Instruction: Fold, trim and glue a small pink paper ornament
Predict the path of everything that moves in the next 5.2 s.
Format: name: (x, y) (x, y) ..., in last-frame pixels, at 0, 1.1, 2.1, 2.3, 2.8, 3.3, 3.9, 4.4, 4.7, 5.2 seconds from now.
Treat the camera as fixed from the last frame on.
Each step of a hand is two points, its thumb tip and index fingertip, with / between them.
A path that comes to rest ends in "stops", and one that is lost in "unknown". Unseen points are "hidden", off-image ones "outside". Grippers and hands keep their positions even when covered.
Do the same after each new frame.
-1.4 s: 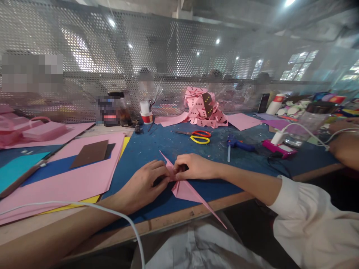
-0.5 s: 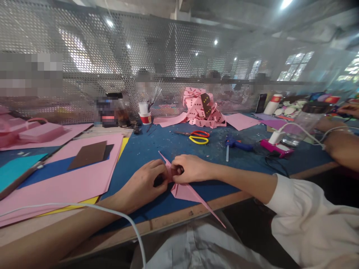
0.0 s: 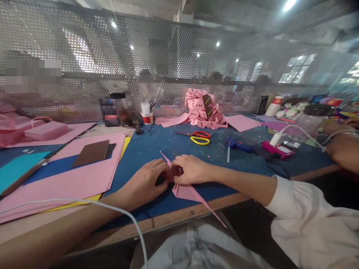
left hand: (166, 179)/(169, 179) (164, 182)/(170, 186) (163, 183)/(169, 187) (161, 181)/(166, 187) (158, 182)/(168, 187) (159, 183)/(168, 189) (157, 183)/(169, 186) (156, 183)/(168, 186) (158, 183)/(174, 183) (163, 185)/(175, 186)

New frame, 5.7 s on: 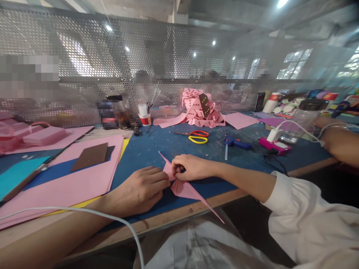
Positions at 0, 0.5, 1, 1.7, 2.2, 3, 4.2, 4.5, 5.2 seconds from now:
folded pink paper ornament: (179, 185) (179, 184) (179, 185) (179, 185) (179, 185) (179, 183) (177, 182) (178, 182) (175, 170)
left hand: (164, 186)/(172, 189) (163, 186)/(174, 186) (160, 187)/(178, 185) (162, 187)/(174, 190) (164, 189)/(173, 195) (160, 175)/(168, 176) (167, 181)/(169, 177) (166, 180)/(170, 175) (162, 172)/(167, 159)
right hand: (179, 176)/(175, 176) (178, 177)/(175, 176) (179, 177)/(175, 175) (179, 177)/(175, 176) (178, 176)/(176, 175) (175, 164)/(167, 162) (176, 156)/(173, 154) (175, 161)/(170, 158) (184, 156)/(170, 157)

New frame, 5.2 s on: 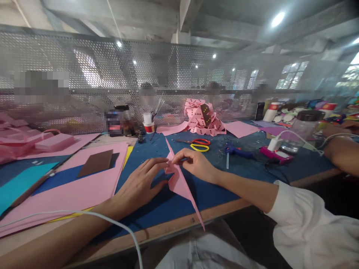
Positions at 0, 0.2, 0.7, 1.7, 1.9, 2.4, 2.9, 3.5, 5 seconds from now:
folded pink paper ornament: (178, 178) (179, 173) (176, 177) (178, 172) (171, 160) (157, 151) (162, 157) (159, 158) (154, 149)
left hand: (164, 180)/(170, 167) (164, 180)/(172, 164) (164, 176)/(170, 170) (162, 168)/(164, 168) (162, 165)/(161, 164) (161, 164)/(163, 153) (154, 155)/(155, 160) (151, 153)/(153, 158) (164, 167)/(167, 169)
right hand: (186, 164)/(173, 164) (186, 160)/(175, 158) (182, 163)/(171, 164) (176, 165)/(168, 163) (175, 166)/(166, 162) (173, 150)/(166, 149) (179, 149)/(177, 154) (180, 150)/(181, 157) (178, 152)/(178, 154)

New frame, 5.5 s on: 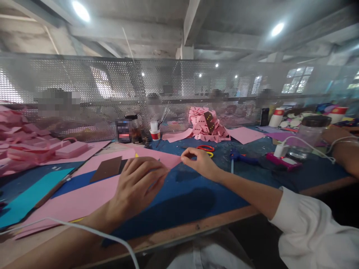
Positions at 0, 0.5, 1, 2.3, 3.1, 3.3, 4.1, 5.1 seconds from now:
folded pink paper ornament: (160, 158) (167, 161) (171, 144) (177, 133) (176, 130) (176, 127) (172, 136) (173, 156)
left hand: (164, 174)/(171, 169) (170, 157)/(173, 157) (179, 128)/(178, 128) (175, 118)/(173, 120) (175, 117)/(174, 120) (174, 118)/(173, 121) (170, 138)/(174, 142) (171, 165)/(172, 168)
right hand: (184, 158)/(182, 160) (183, 153)/(182, 153) (184, 127)/(183, 128) (177, 112)/(176, 116) (175, 115)/(176, 117) (175, 115)/(176, 118) (173, 139)/(174, 139) (176, 170)/(173, 166)

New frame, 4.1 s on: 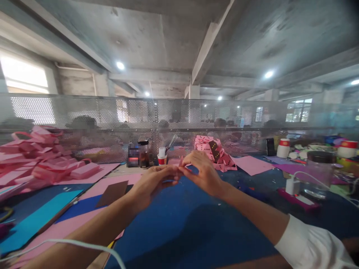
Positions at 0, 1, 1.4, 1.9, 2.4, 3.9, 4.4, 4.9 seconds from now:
folded pink paper ornament: (181, 166) (180, 185) (178, 189) (177, 181) (178, 181) (173, 175) (176, 178) (175, 177)
left hand: (179, 167)/(182, 171) (177, 195)/(178, 198) (178, 196)/(179, 198) (177, 196)/(179, 199) (178, 197)/(178, 200) (175, 189)/(176, 196) (178, 192)/(178, 201) (177, 193)/(177, 198)
right hand: (182, 169)/(182, 169) (182, 201)/(179, 196) (183, 203)/(180, 200) (182, 202)/(179, 199) (181, 202)/(179, 200) (180, 193)/(185, 186) (178, 198)/(178, 196) (178, 198)/(175, 197)

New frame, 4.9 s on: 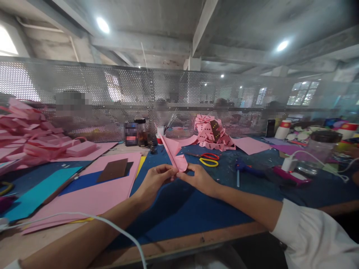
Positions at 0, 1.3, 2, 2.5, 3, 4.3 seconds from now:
folded pink paper ornament: (176, 155) (176, 156) (177, 160) (177, 163) (174, 162) (175, 161)
right hand: (178, 174)/(175, 174) (180, 171)/(176, 179) (178, 179)/(179, 186) (177, 182)/(179, 188) (181, 173)/(175, 188) (182, 169)/(176, 188)

